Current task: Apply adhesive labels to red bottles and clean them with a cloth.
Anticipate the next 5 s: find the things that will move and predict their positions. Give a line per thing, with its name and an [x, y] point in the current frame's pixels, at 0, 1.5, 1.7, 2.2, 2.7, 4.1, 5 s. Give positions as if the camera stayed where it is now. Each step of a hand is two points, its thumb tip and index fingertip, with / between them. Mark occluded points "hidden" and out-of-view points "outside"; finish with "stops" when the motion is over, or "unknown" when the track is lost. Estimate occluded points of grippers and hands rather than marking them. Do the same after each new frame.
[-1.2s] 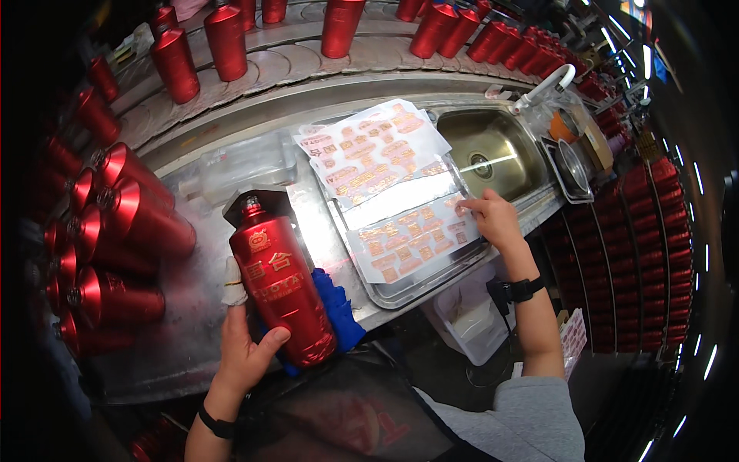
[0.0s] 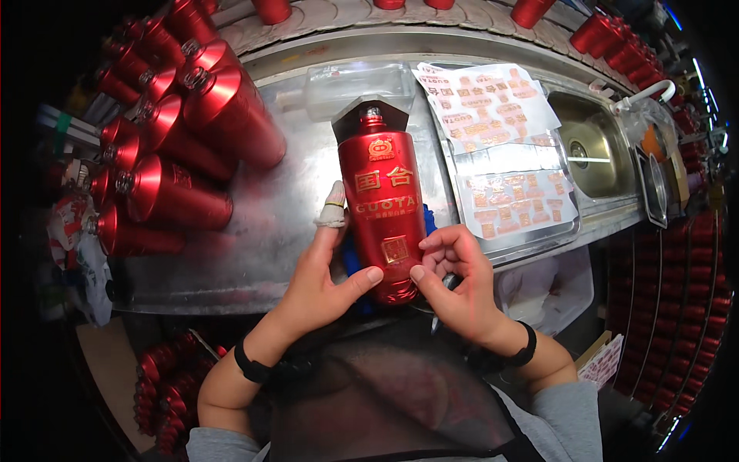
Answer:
square gold label decal: [395, 249] [568, 170] [457, 221] [395, 248] stops
small blue scraper card: [441, 303] [583, 219] [560, 234] [440, 297] hidden hidden hidden
right hand: [416, 270]/[425, 244] [570, 174]/[568, 170] [487, 225]/[482, 217] [415, 260]/[421, 238] [408, 261]/[430, 232] [398, 250]/[434, 228] [408, 254]/[432, 230]

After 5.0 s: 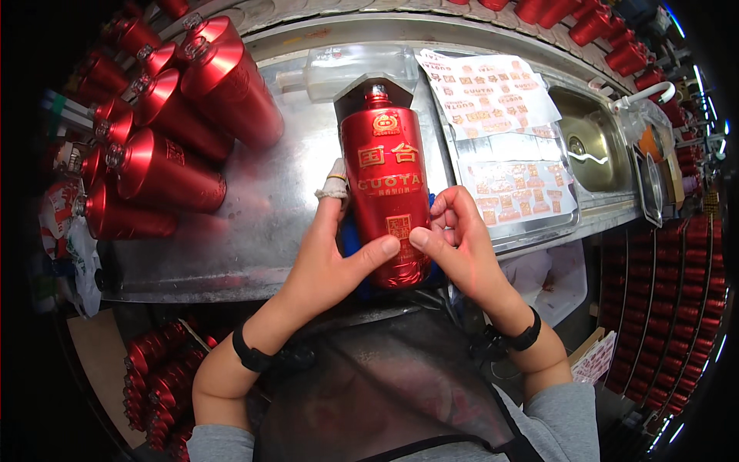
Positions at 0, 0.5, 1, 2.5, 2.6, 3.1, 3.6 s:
small blue scraper card: hidden [466, 277] hidden [400, 269] [393, 283] [425, 261] [423, 277]
left hand: [400, 245]/[352, 159] [388, 236]/[352, 168] unknown
right hand: [411, 236]/[435, 213] [432, 223]/[438, 212] [413, 243]/[434, 214] [413, 302]/[398, 291] [405, 313]/[387, 303] [446, 294]/[423, 285] [446, 290]/[438, 280]

